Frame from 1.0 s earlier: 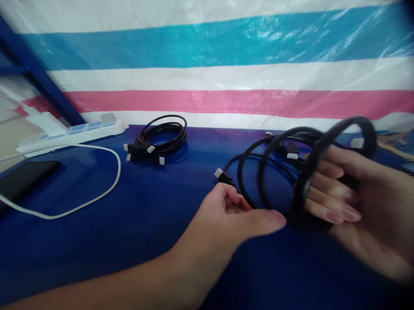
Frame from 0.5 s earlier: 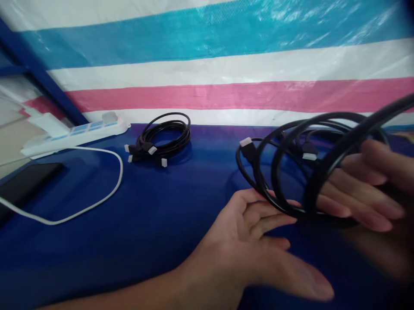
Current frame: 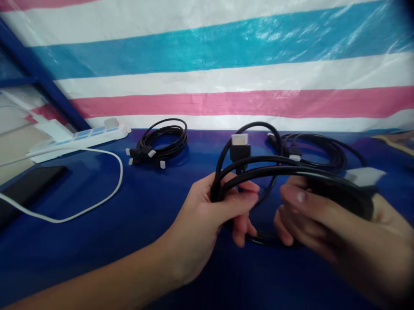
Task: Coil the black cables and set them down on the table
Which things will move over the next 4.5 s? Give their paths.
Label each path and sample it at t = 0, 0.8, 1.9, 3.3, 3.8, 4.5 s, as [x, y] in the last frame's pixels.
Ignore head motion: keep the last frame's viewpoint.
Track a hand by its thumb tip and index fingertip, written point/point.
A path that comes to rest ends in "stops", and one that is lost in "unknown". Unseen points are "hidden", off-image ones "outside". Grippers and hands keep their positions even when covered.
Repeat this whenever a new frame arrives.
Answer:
black HDMI cable: [278, 185] [267, 196] [306, 274] [310, 290] [266, 233] hidden
left hand: [259, 193]/[257, 192] [241, 169]/[241, 189] unknown

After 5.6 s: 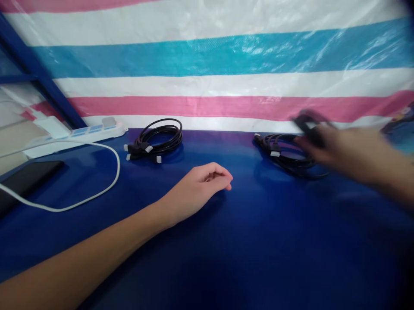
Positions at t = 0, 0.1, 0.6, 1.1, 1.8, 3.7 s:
left hand: [231, 176]/[233, 183] [233, 180]/[235, 186] [230, 187]/[235, 194] [217, 172]/[221, 177] [154, 125]/[153, 134] unknown

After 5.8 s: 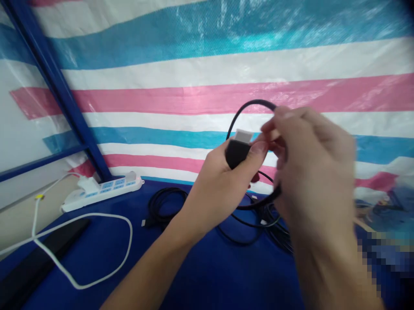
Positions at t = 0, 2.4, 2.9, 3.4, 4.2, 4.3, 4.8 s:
black HDMI cable: [254, 168] [236, 233] [230, 185] [235, 189] [225, 189] [225, 191] [242, 187]
left hand: [269, 144]/[264, 170] [236, 173]/[253, 180] [254, 171]/[267, 172] [229, 152]/[233, 156] [232, 216]/[239, 222] [234, 218]/[236, 221] [253, 194]/[245, 187]
right hand: [276, 116]/[268, 146] [230, 204]/[221, 194] [248, 147]/[242, 155] [232, 161]/[242, 173] [227, 153]/[223, 159] [224, 160]/[222, 164] [247, 149]/[244, 159]

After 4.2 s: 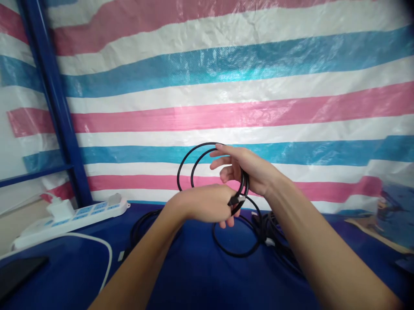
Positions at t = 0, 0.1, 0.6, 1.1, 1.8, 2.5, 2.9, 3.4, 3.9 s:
black HDMI cable: [217, 185] [216, 187] [232, 175] [218, 183] [224, 179] [231, 189] [230, 173] [234, 153] [219, 186]
left hand: [227, 217]/[235, 223] [230, 220]/[232, 222] [242, 174]/[234, 172] [207, 137]/[214, 144] [200, 111]/[230, 141] [228, 141]/[217, 164] [205, 117]/[210, 144] [199, 133]/[218, 149] [214, 164]/[208, 157]
right hand: [215, 148]/[211, 156] [212, 154]/[211, 159] [232, 140]/[231, 150] [206, 143]/[198, 156] [219, 130]/[228, 141] [234, 157]/[235, 162] [223, 132]/[255, 149] [247, 117]/[264, 135] [209, 157]/[211, 153]

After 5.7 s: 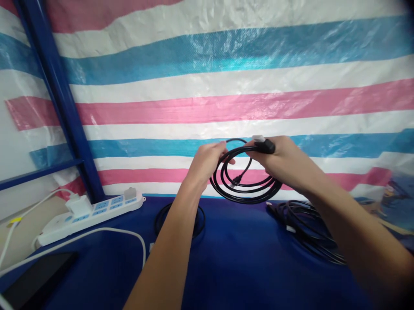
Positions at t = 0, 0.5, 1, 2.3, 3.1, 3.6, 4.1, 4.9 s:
black HDMI cable: [246, 172] [266, 178] [281, 154] [320, 258] outside outside outside outside
left hand: [228, 140]/[229, 155] [278, 131]/[254, 158] [283, 121]/[293, 139] [281, 207]/[264, 232] outside outside/[306, 309] outside [296, 302]/[292, 281]
right hand: [248, 151]/[251, 159] [271, 146]/[268, 142] [281, 132]/[280, 135] [307, 215]/[313, 232] outside outside outside outside/[305, 291]

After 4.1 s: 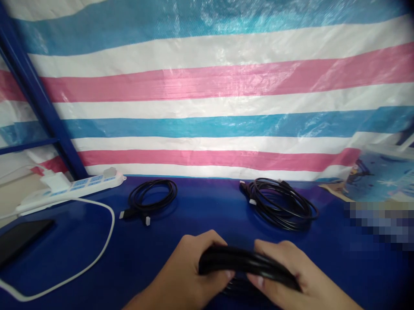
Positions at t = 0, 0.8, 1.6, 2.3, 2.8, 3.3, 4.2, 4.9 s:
black HDMI cable: [247, 274] [231, 267] [264, 248] [276, 209] [289, 212] [280, 211] [298, 218] [298, 218]
black HDMI cable: [152, 197] [152, 197] [152, 197] [152, 197] [152, 197] [152, 197] [151, 198] [177, 216]
left hand: [233, 277]/[227, 273] [217, 248]/[225, 236] [219, 243]/[215, 215] [217, 279]/[229, 265] [218, 275]/[230, 278] [216, 288]/[229, 293] [123, 220]/[148, 206] [198, 203]/[183, 224]
right hand: [240, 275]/[271, 290] [241, 257]/[226, 240] [276, 203]/[283, 237] [259, 196]/[273, 201] [255, 188]/[277, 199] [244, 186]/[247, 184] outside/[207, 306] [216, 302]/[206, 284]

